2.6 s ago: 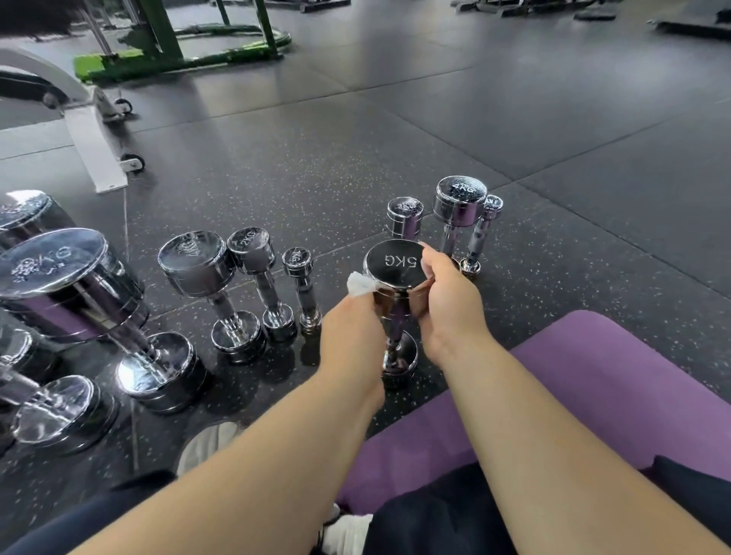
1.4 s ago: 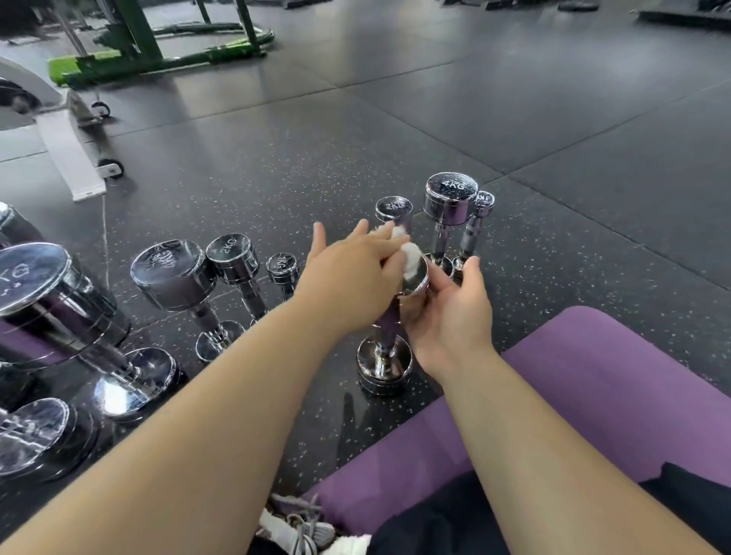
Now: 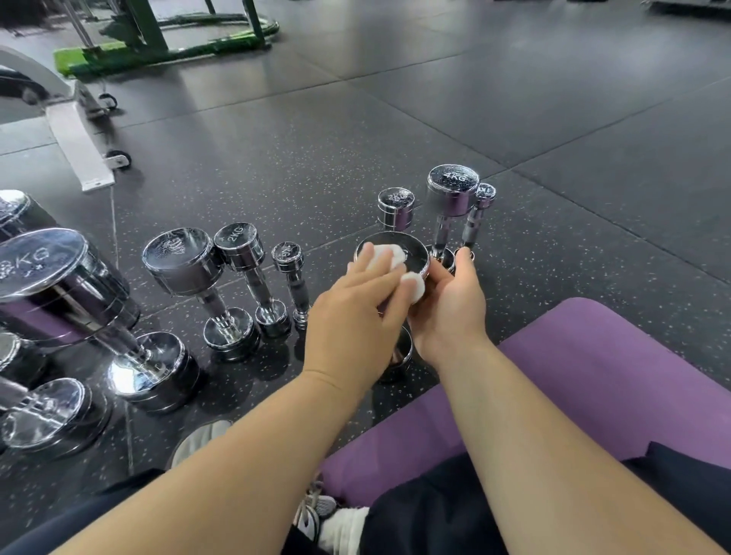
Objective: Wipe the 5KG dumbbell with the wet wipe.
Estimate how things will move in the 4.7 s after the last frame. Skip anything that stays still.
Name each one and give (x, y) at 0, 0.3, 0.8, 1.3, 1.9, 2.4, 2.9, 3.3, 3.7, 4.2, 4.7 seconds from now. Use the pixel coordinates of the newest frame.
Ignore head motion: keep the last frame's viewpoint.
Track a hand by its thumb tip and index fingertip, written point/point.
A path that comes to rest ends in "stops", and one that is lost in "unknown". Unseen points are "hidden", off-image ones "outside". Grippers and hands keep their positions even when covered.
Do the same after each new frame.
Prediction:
chrome 5KG dumbbell: (395, 307) (392, 306) (396, 303) (388, 311) (387, 312) (391, 311) (392, 312) (368, 315) (321, 321) (363, 327) (361, 328)
white wet wipe: (396, 266) (375, 260) (366, 267) (363, 307) (361, 298) (432, 302) (438, 302) (388, 308) (365, 372) (362, 357) (360, 343)
left hand: (404, 275)/(409, 272) (372, 259)/(392, 253) (363, 276)/(381, 299) (358, 300)/(371, 293) (362, 308)/(364, 298) (416, 299)/(423, 292) (416, 268)/(383, 229) (378, 287)/(344, 256) (321, 311)/(273, 313) (326, 292)/(323, 318) (306, 341)/(301, 356)
right hand: (462, 246)/(409, 254) (457, 250)/(405, 251) (446, 257)/(400, 253) (444, 268)/(414, 271) (404, 316)/(379, 319) (406, 303)/(401, 300) (454, 298)/(449, 272) (390, 309)/(376, 265) (342, 339)/(329, 330) (383, 333)/(378, 333) (368, 316)/(355, 316)

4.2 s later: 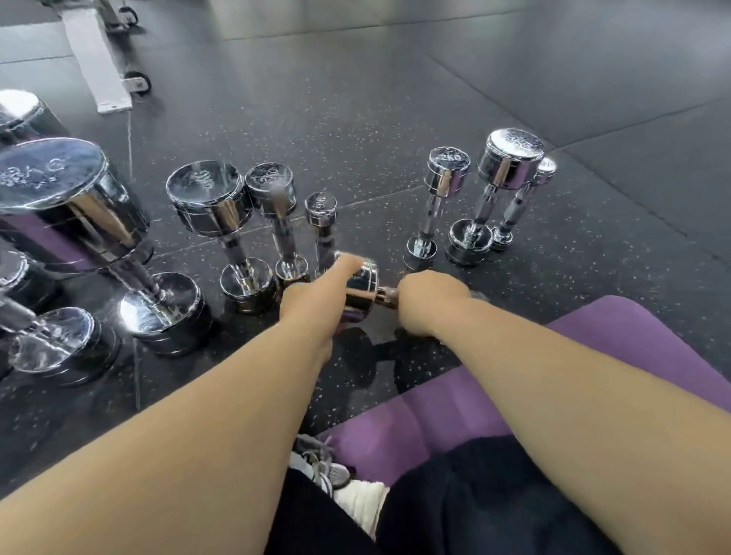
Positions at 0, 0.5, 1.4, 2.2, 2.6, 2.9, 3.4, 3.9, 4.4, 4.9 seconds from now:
chrome 5KG dumbbell: (394, 298) (387, 299) (379, 301) (395, 300) (390, 307) (382, 305) (386, 306) stops
white wet wipe: (387, 329) (385, 314) hidden (420, 306) (392, 313) (383, 315) (368, 317) (369, 330) (384, 325) (397, 304)
left hand: (364, 254)/(352, 282) (328, 304)/(320, 319) (406, 313)/(416, 298) (409, 285)/(413, 300) (388, 308)/(382, 310) (423, 318)/(421, 305) (357, 314)/(365, 309) (359, 310)/(369, 295) (381, 309)/(369, 298) (389, 300)/(391, 296)
right hand: (413, 307)/(406, 306) (398, 287)/(384, 285) (451, 262)/(439, 258) (460, 268)/(446, 277) (458, 262)/(441, 270) (455, 262)/(440, 264) (457, 260)/(440, 262) (455, 260)/(439, 269) (461, 261)/(444, 269) (462, 262)/(445, 270)

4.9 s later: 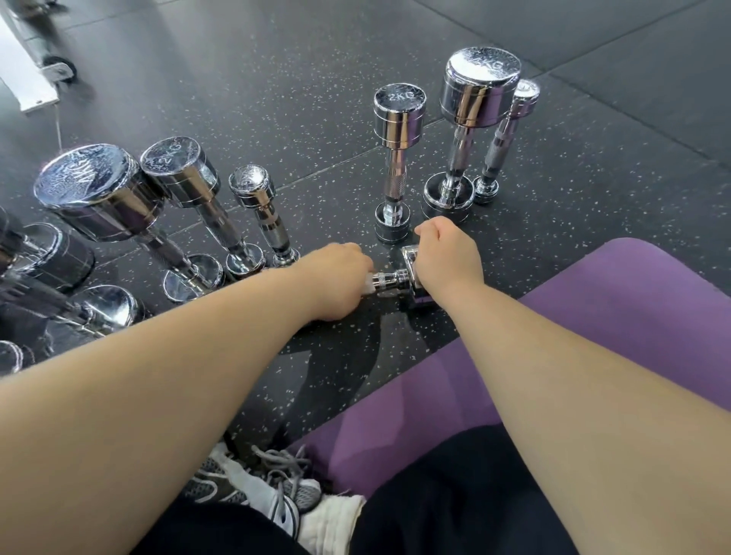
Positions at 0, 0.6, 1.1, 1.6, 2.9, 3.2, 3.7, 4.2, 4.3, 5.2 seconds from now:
chrome 5KG dumbbell: (360, 285) (360, 286) (358, 285) (356, 284) (354, 299) (350, 305) (363, 274) (374, 265) (373, 261) (358, 266)
white wet wipe: (368, 284) hidden hidden (400, 288) (431, 248) (431, 254) (296, 189) (397, 129) (366, 123) (340, 199)
left hand: (356, 282)/(361, 275) (340, 276)/(344, 277) (387, 289)/(391, 288) (390, 295)/(385, 287) (427, 248)/(414, 273) (428, 251)/(414, 257) (319, 168)/(379, 193) (422, 190)/(418, 142) (386, 156)/(380, 138) (382, 259)/(363, 155)
right hand: (436, 225)/(420, 236) (437, 225)/(420, 239) (432, 227)/(419, 240) (441, 217)/(416, 231) (441, 257)/(430, 300) (437, 252)/(418, 290) (362, 185)/(366, 164) (480, 137)/(389, 144) (492, 133)/(385, 151) (347, 175)/(307, 173)

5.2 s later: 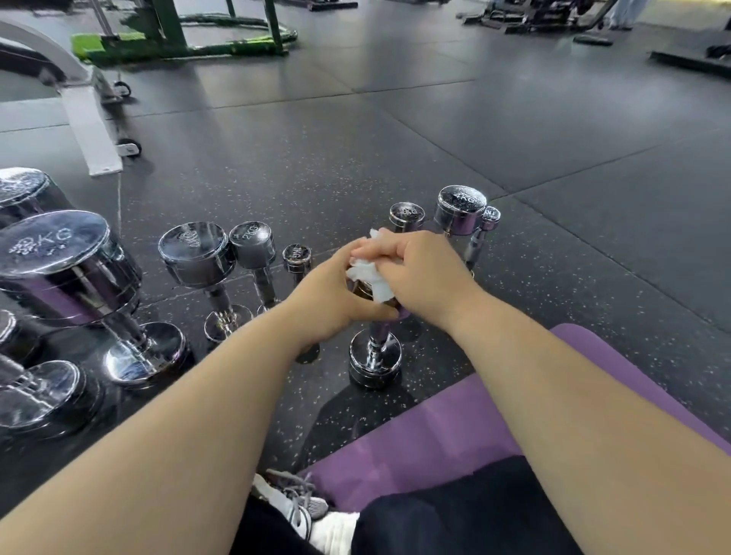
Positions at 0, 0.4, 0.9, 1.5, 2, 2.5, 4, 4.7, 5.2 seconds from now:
white wet wipe: (370, 276) (360, 265) (385, 282) (375, 253) (422, 254) (399, 266) (381, 260) (369, 309) (372, 304)
left hand: (395, 317)/(388, 250) (396, 315)/(386, 274) (398, 318)/(383, 264) (397, 328)/(383, 270) (400, 323)/(383, 259) (403, 237)/(415, 221) (366, 246)/(381, 236) (361, 323)/(366, 326) (369, 313)/(365, 299)
right hand: (377, 262)/(350, 257) (383, 262)/(363, 251) (409, 282)/(387, 251) (389, 220)/(373, 244) (421, 279)/(402, 271) (411, 243)/(433, 198) (417, 258)/(400, 252) (426, 259)/(401, 272) (372, 323)/(372, 310)

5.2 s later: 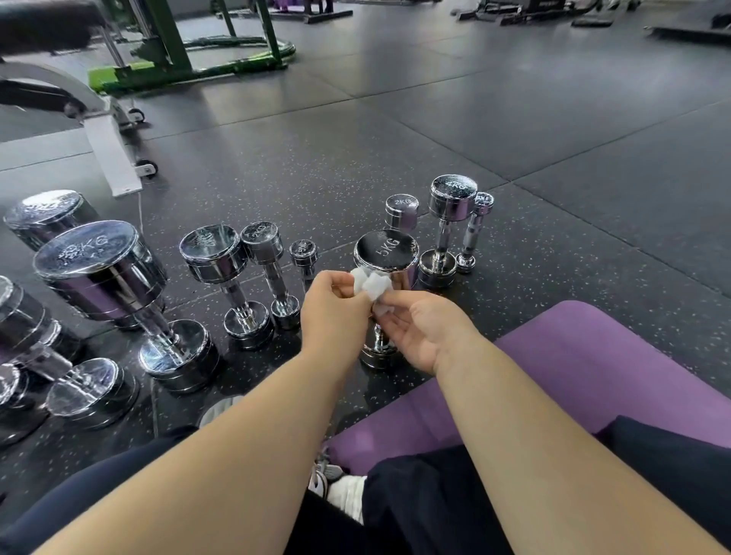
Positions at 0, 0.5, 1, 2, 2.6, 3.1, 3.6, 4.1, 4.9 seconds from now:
white wet wipe: (371, 285) (394, 255) (395, 263) (393, 300) (399, 298) (377, 314) (356, 290) (363, 266) (374, 229)
left hand: (369, 293)/(365, 281) (368, 268)/(363, 272) (368, 267)/(365, 263) (377, 308)/(379, 304) (346, 281)/(355, 277) (355, 322)/(378, 313) (345, 270)/(360, 277) (335, 240)/(371, 253) (329, 207)/(380, 236)
right hand: (372, 302)/(371, 290) (414, 253)/(409, 243) (427, 263)/(414, 237) (399, 305)/(395, 290) (409, 285)/(392, 279) (392, 313)/(378, 296) (416, 289)/(404, 276) (417, 268)/(412, 259) (399, 236)/(383, 247)

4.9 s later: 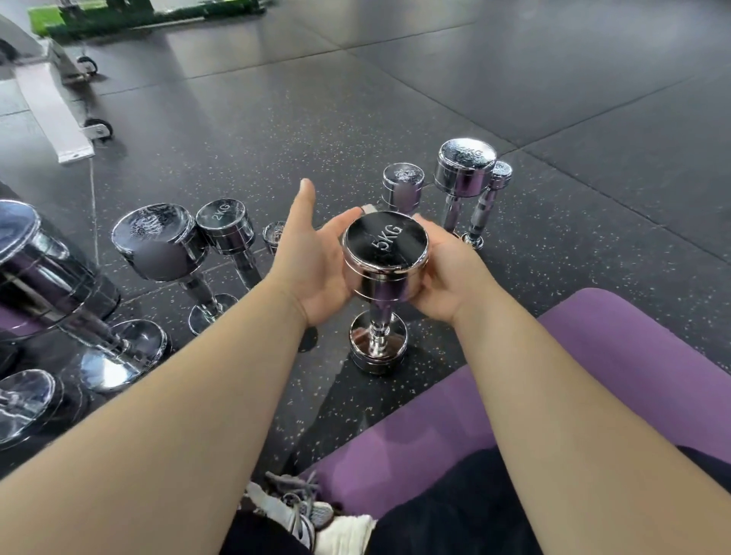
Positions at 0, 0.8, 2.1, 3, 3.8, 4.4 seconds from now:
chrome 5KG dumbbell: (382, 298) (378, 304) (401, 292) (356, 226) (330, 230) (330, 230)
white wet wipe: (369, 209) (407, 241) (449, 208) (378, 155) (305, 264) (369, 275)
small chrome dumbbell: (282, 254) (282, 254) (282, 254) (282, 254) (286, 269) (353, 318)
left hand: (310, 181)/(376, 217) (326, 216)/(371, 248) (406, 292)/(397, 304) (366, 226)/(366, 222) (287, 287)/(284, 286) (377, 297)/(375, 297)
right hand: (401, 218)/(380, 231) (416, 253)/(402, 242) (467, 214)/(460, 199) (374, 173)/(362, 166) (317, 263)/(306, 247) (385, 279)/(365, 252)

